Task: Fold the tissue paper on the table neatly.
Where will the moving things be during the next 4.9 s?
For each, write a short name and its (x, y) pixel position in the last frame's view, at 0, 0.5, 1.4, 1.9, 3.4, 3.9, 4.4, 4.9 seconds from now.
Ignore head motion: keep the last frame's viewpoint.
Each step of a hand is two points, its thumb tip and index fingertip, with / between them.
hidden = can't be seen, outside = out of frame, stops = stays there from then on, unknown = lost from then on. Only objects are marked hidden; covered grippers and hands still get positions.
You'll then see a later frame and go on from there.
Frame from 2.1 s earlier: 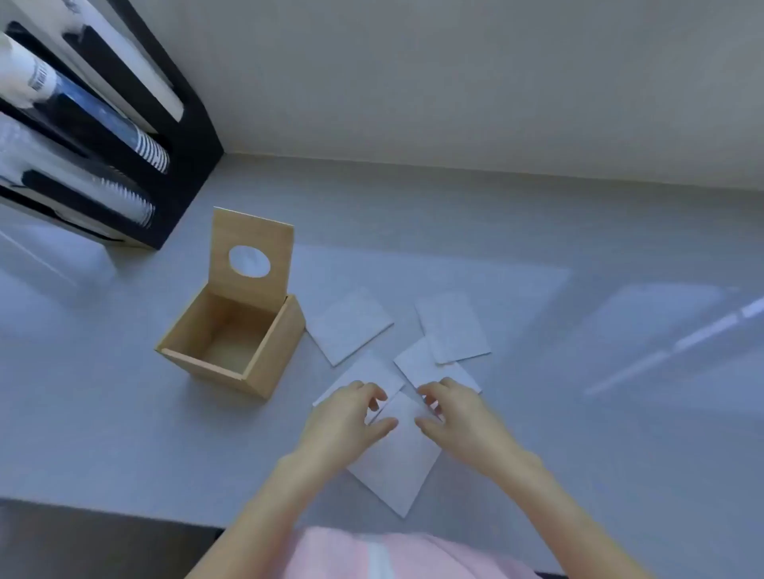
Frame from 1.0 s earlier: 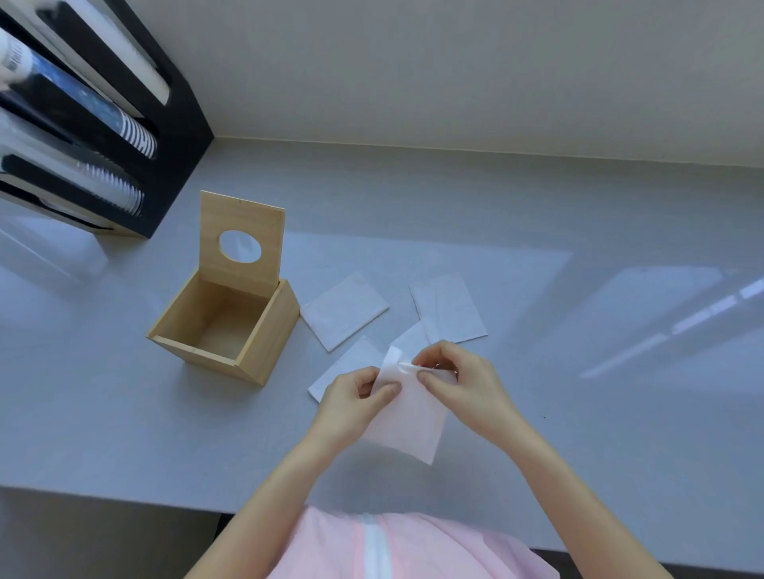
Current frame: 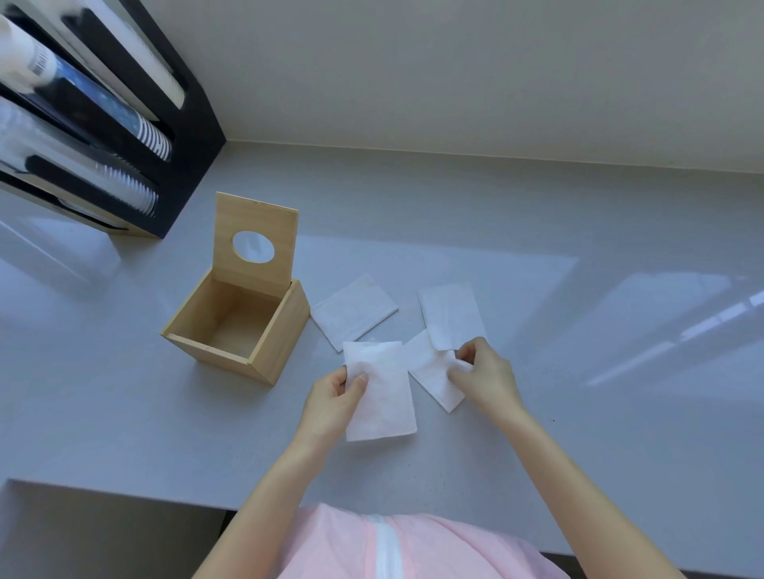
white folded tissue: (436, 368) (426, 360) (390, 381) (386, 375) (407, 411) hidden hidden hidden
white folded tissue: (452, 315) (452, 315) (452, 315) (452, 315) (381, 338) (387, 377) (383, 387) (342, 397)
left hand: (364, 371)/(377, 375) (348, 364)/(369, 371) (372, 373)/(386, 371) (364, 370)/(377, 368) (371, 370)/(387, 364) (356, 362)/(384, 367) (360, 368)/(384, 371) (331, 389)/(343, 381)
right hand: (457, 368)/(456, 355) (434, 363)/(422, 352) (396, 392)/(396, 379) (441, 340)/(440, 335) (396, 355)/(389, 341) (406, 381)/(401, 368) (397, 388)/(392, 376) (363, 391)/(360, 402)

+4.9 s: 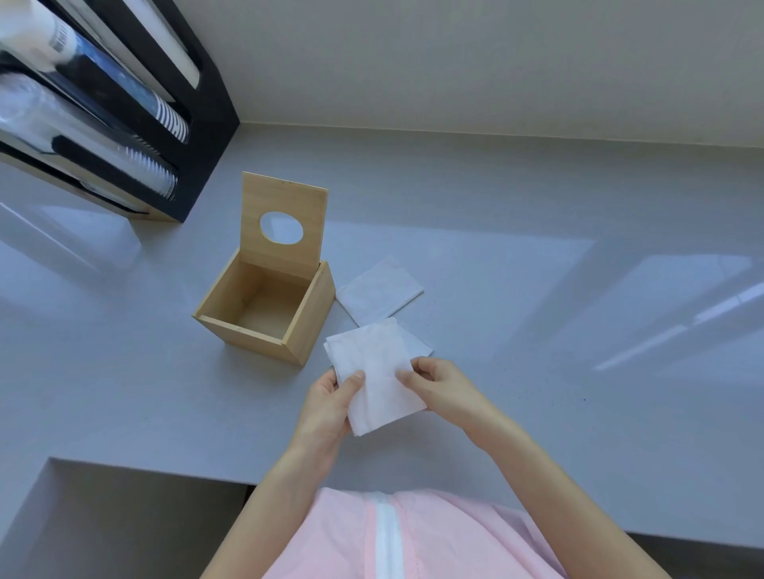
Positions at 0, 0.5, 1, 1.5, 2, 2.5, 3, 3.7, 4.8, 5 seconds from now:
white folded tissue: (377, 376) (356, 370) (363, 372) hidden hidden hidden hidden hidden hidden hidden
white folded tissue: (412, 345) (412, 345) (436, 334) (385, 371) (383, 379) (366, 371) (360, 367) (374, 383) hidden hidden
white folded tissue: (380, 291) (380, 291) (380, 291) (380, 291) (380, 291) (380, 291) (374, 292) (395, 296) (388, 376) (386, 373)
left hand: (364, 369)/(376, 361) (341, 363)/(355, 355) (348, 363)/(361, 357) (363, 352)/(389, 350) (378, 368)/(387, 358) (362, 365)/(369, 352) (354, 359)/(363, 346) (366, 359)/(378, 356) (379, 366)/(390, 356) (379, 364)/(388, 352)
right hand: (396, 371)/(394, 381) (403, 348)/(423, 331) (443, 314)/(450, 301) (389, 342)/(393, 333) (390, 349)/(394, 344) (405, 283)/(424, 275) (412, 292)/(412, 292) (422, 280)/(416, 270) (402, 349)/(407, 310) (398, 344)/(417, 307)

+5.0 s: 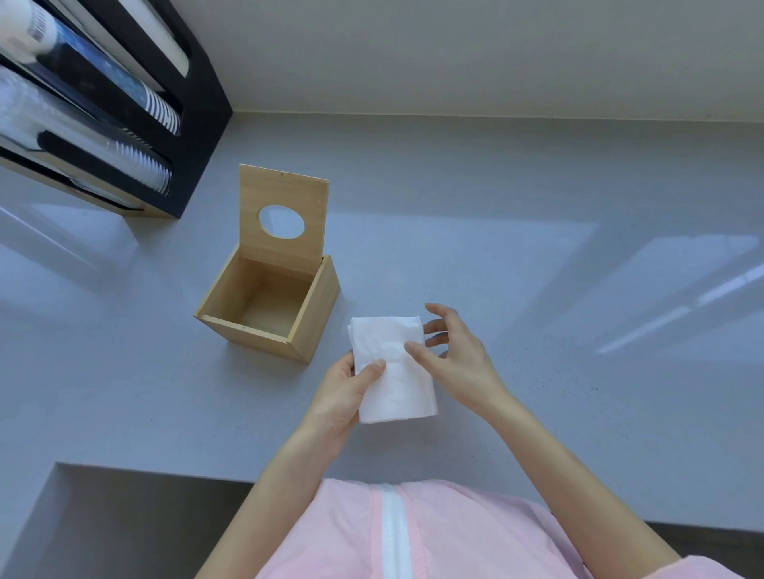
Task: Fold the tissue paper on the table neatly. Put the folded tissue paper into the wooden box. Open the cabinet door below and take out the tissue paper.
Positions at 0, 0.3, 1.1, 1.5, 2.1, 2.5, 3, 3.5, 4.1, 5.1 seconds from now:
white folded tissue: (394, 369) (392, 360) (397, 356) (334, 339) (245, 294) (251, 293) (247, 306) (264, 308) stops
left hand: (386, 360)/(394, 346) (387, 356)/(392, 342) (372, 325)/(374, 321) (298, 312)/(306, 307) (210, 270)/(203, 263) (221, 269)/(231, 268) (227, 281)/(224, 292) (228, 282)/(225, 299) (232, 287)/(246, 296) (220, 333)/(236, 316)
right hand: (405, 339)/(424, 300) (404, 367)/(409, 359) (422, 351)/(424, 345) (378, 339)/(377, 332) (296, 284)/(310, 270) (305, 279)/(305, 263) (303, 293)/(273, 300) (301, 300)/(298, 298) (284, 285)/(287, 286) (274, 337)/(270, 308)

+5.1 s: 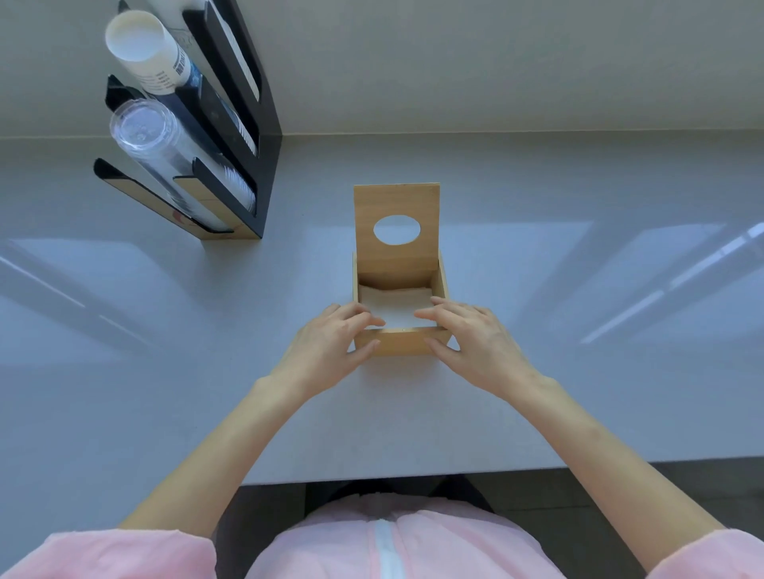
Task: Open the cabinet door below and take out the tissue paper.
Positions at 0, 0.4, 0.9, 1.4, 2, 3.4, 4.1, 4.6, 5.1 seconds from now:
white cabinet door: hidden (378, 476) (378, 476) (378, 476) (378, 476) (367, 474) (339, 526) (321, 551) (291, 558)
left hand: (376, 335)/(380, 319) (385, 378)/(376, 336) (439, 541)/(407, 471) outside/(410, 516) outside/(395, 537) (468, 516)/(448, 468) outside outside outside
right hand: (429, 334)/(415, 309) (450, 381)/(436, 334) (496, 521)/(473, 457) outside/(493, 509) outside/(487, 537) (492, 503)/(483, 459) outside outside outside

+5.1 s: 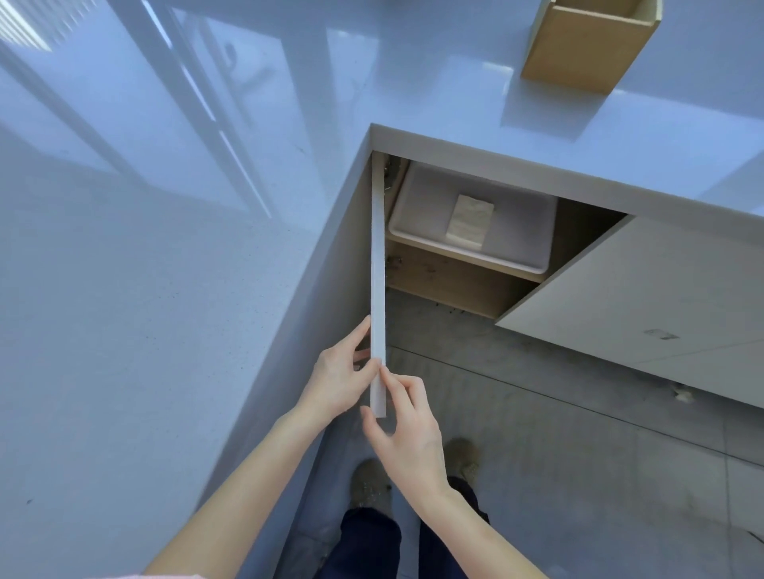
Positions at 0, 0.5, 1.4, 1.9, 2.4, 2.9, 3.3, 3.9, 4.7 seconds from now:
white cabinet door: (377, 286) (372, 278) (313, 299) stops
stack of white tissues: (470, 222) (470, 222) (470, 222) (470, 222) (470, 222) (470, 222) (477, 222) (485, 234) (551, 200)
left hand: (380, 355)/(376, 306) (402, 338)/(387, 285) (489, 279)/(473, 236) (464, 241)/(453, 207) (458, 248)/(453, 218) (456, 227)/(443, 225) (463, 232)/(453, 230) (465, 249)/(460, 250) (523, 217)/(507, 227)
right hand: (363, 406)/(378, 359) (417, 368)/(423, 334) (520, 305)/(529, 264) (501, 259)/(517, 227) (484, 255)/(495, 224) (485, 228)/(491, 234) (476, 229)/(479, 235) (479, 250)/(474, 249) (542, 246)/(533, 249)

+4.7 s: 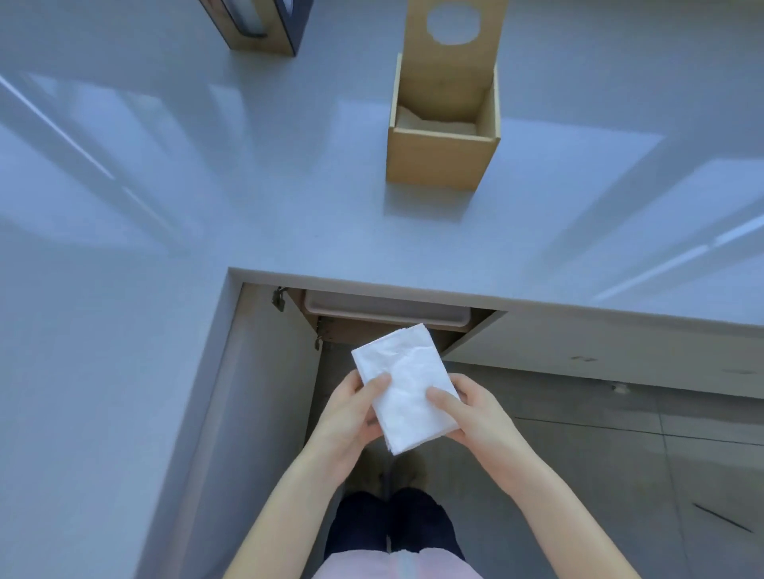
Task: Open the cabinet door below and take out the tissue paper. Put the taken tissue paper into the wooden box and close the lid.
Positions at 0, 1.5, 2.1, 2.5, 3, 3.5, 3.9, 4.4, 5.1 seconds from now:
stack of white tissues: (407, 387) (523, 7) (467, 34) (456, 45) (453, 60) (444, 95) (447, 90) (445, 112) (446, 97)
left hand: (397, 372)/(394, 358) (435, 64)/(442, 75) (408, 71)/(401, 75) (413, 74)/(401, 78) (385, 157)/(405, 111) (391, 103)/(407, 99) (415, 92)/(405, 97) (406, 128)/(401, 127) (417, 3)/outside
right hand: (426, 387)/(424, 377) (517, 81)/(531, 56) (491, 73)/(503, 53) (494, 82)/(489, 72) (494, 85)/(485, 63) (474, 110)/(460, 99) (487, 75)/(477, 73) (476, 128)/(466, 147) (513, 5)/outside

